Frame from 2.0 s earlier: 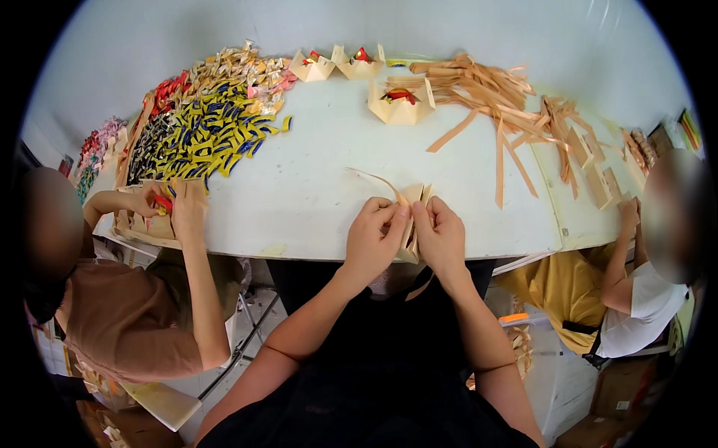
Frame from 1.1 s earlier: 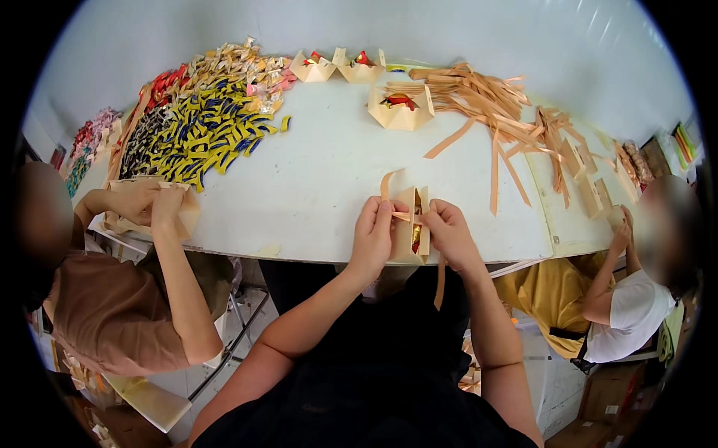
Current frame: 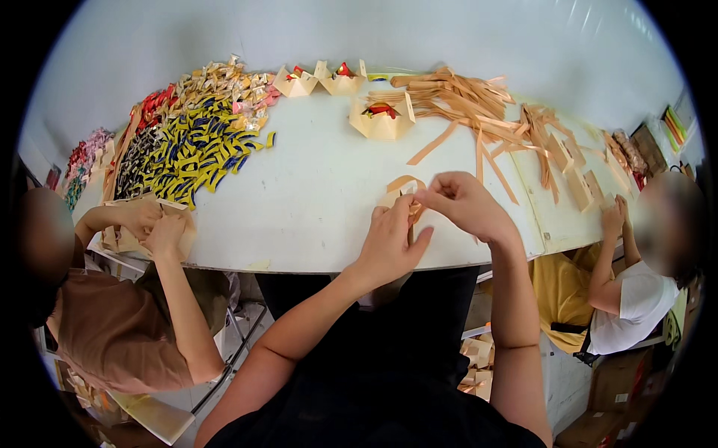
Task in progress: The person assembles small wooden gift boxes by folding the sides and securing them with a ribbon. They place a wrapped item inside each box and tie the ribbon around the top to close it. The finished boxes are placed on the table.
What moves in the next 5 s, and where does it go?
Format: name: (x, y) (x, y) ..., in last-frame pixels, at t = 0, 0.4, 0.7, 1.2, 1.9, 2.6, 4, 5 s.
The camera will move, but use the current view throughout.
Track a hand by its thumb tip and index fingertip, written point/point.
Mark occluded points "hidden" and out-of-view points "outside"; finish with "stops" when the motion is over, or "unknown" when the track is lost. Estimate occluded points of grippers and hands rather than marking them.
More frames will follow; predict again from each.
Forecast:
cream gift box: (404, 218) (401, 235) (403, 240) (406, 243) (407, 240) (403, 231) (398, 230) (404, 243)
tan satin ribbon: (409, 193) (412, 201) (413, 203) (402, 224) (399, 226) (405, 221) (400, 230) (406, 231)
left hand: (420, 221)/(418, 210) (397, 201)/(409, 202) (404, 198)/(413, 212) (410, 207)/(417, 209) (391, 214)/(408, 213) (348, 207)/(372, 213) (386, 235)/(391, 233) (398, 229)/(398, 219)
right hand: (418, 194)/(431, 209) (427, 198)/(438, 214) (419, 203)/(424, 199) (408, 219)/(415, 220) (406, 224)/(403, 223) (460, 212)/(451, 217) (412, 224)/(415, 225) (411, 240)/(411, 236)

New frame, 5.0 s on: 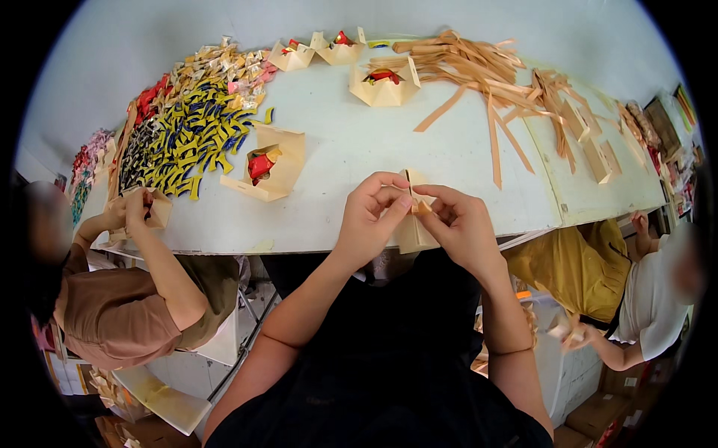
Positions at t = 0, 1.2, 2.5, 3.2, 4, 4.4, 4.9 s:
cream gift box: (266, 166) (266, 166) (388, 207) (393, 214) (378, 200) stops
tan satin ribbon: (441, 109) (441, 109) (441, 109) (443, 109) (442, 165) (434, 165) (431, 161)
left hand: (407, 199)/(406, 189) (290, 226)/(288, 233) (368, 197)/(380, 180) (387, 219)/(386, 199) (377, 208)/(366, 190) stops
right hand: (421, 212)/(422, 206) (577, 381)/(580, 360) (397, 217)/(396, 208) (431, 127)/(433, 121) (399, 195)/(390, 208) (390, 202)/(389, 217) (389, 199)/(387, 213)

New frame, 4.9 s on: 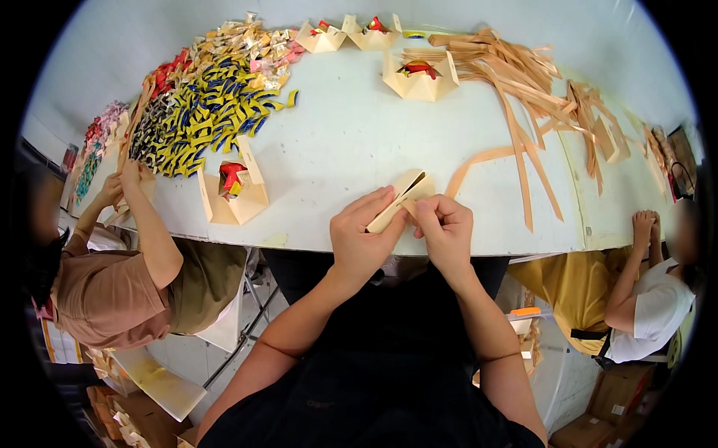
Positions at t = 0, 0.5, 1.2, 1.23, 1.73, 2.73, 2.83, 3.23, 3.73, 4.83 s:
cream gift box: (402, 200) (400, 200) (398, 202) (397, 201) (398, 211) (402, 213) (406, 212) (407, 206) (409, 214) (419, 212)
tan satin ribbon: (466, 167) (466, 166) (464, 165) (464, 165) (461, 165) (464, 167) (467, 168) (395, 197) (445, 182) (420, 149)
left hand: (401, 211)/(392, 190) (401, 211)/(391, 190) (396, 211)/(395, 191) (394, 211)/(394, 193) (387, 203)/(393, 197) (397, 200)/(397, 200) (391, 198)/(388, 200) (252, 190)/(260, 192) (406, 169)/(421, 176) (425, 166)/(431, 181)
right hand: (416, 202)/(412, 217) (418, 205)/(416, 220) (406, 199)/(404, 216) (406, 200)/(405, 216) (408, 203)/(407, 218) (408, 204)/(413, 218) (402, 206)/(419, 217) (408, 210)/(429, 212) (412, 208)/(429, 204) (479, 2)/(519, 24)

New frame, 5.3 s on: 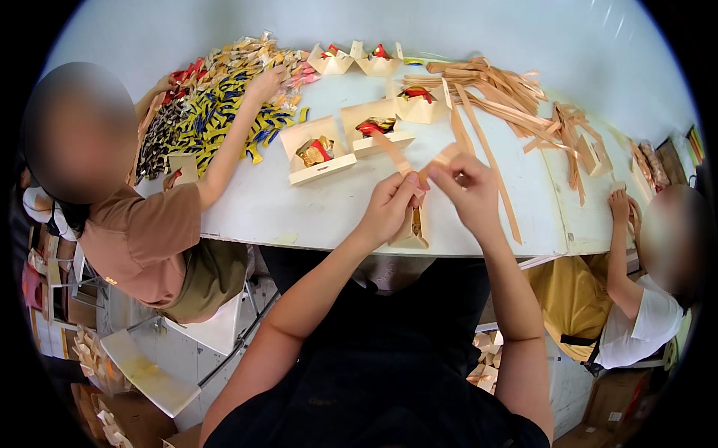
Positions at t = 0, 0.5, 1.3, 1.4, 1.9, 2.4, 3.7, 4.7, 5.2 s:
cream gift box: (411, 222) (416, 222) (414, 221) (414, 219) (414, 228) (414, 224) (425, 218) (417, 232) (430, 234)
tan satin ribbon: (417, 174) (414, 192) (404, 202) (406, 201) (405, 207) (406, 207) (426, 213) (425, 210) (443, 222)
left hand: (416, 175)/(425, 190) (420, 190)/(423, 194) (405, 201)/(419, 197) (405, 200)/(419, 196) (404, 204)/(416, 196) (409, 206)/(418, 200) (394, 222)/(384, 243) (424, 220)/(427, 211) (434, 231)/(433, 220)
right hand: (427, 176)/(432, 177) (416, 202)/(422, 193) (420, 199)/(419, 202) (420, 199)/(420, 203) (414, 200)/(413, 212) (425, 205)/(413, 205) (451, 213)/(460, 212) (432, 223)/(434, 223) (446, 194)/(447, 214)

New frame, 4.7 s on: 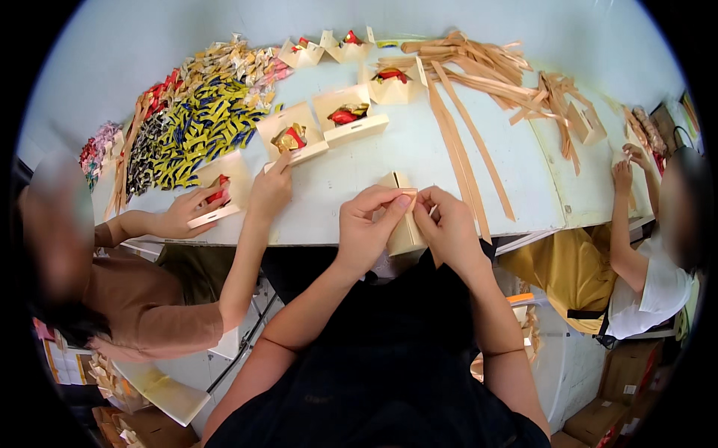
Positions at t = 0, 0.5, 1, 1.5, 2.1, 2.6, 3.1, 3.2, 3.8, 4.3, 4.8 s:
cream gift box: (402, 218) (414, 219) (412, 226) (408, 225) (404, 224) (424, 220) hidden hidden hidden hidden hidden
tan satin ribbon: (408, 195) (427, 205) (419, 209) (418, 216) (415, 211) (424, 219) hidden hidden hidden hidden hidden
cream gift box: (291, 137) (291, 137) (291, 137) (291, 137) (291, 137) (291, 137) (395, 125) (400, 124) (382, 192) (406, 203) (398, 207)
left hand: (406, 205)/(409, 195) (419, 216)/(416, 204) (407, 204)/(402, 193) (406, 206)/(405, 192) (405, 211)/(411, 210) (397, 207)/(402, 213) (394, 142)/(391, 163) (395, 135)/(390, 155) (346, 181)/(347, 189) (390, 191)/(397, 178) (391, 202)/(403, 189)
right hand: (417, 208)/(420, 207) (426, 176)/(431, 197) (426, 221)/(426, 210) (417, 222)/(417, 212) (406, 211)/(414, 207) (460, 224)/(455, 228) (502, 362)/(502, 339) (484, 353)/(483, 330) (467, 261)/(462, 244) (417, 227)/(416, 221) (408, 217)/(409, 209)

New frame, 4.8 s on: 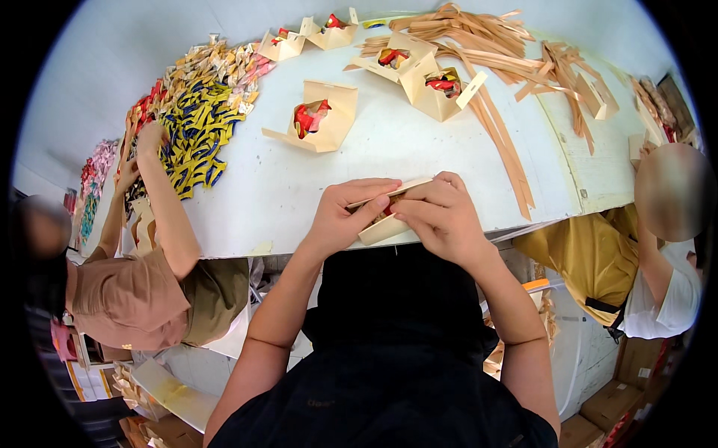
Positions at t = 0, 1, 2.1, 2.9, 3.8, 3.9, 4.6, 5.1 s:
cream gift box: (389, 213) (407, 207) (401, 207) (400, 204) (407, 215) (405, 213) (403, 215) (412, 216)
tan satin ribbon: (501, 148) (510, 160) (459, 276) (410, 213) (395, 201) (383, 196) (386, 184) (425, 149)
left hand: (385, 201)/(398, 186) (400, 213)/(395, 187) (401, 214)/(395, 189) (400, 216)/(389, 189) (366, 190)/(373, 191) (322, 181)/(333, 180) (386, 168)/(399, 177) (418, 177)/(426, 180)
right hand: (405, 218)/(405, 209) (532, 232)/(534, 214) (433, 216)/(432, 218) (409, 208)/(411, 216) (396, 214)/(427, 213) (400, 213)/(427, 211) (398, 210)/(421, 207) (413, 155)/(427, 174)

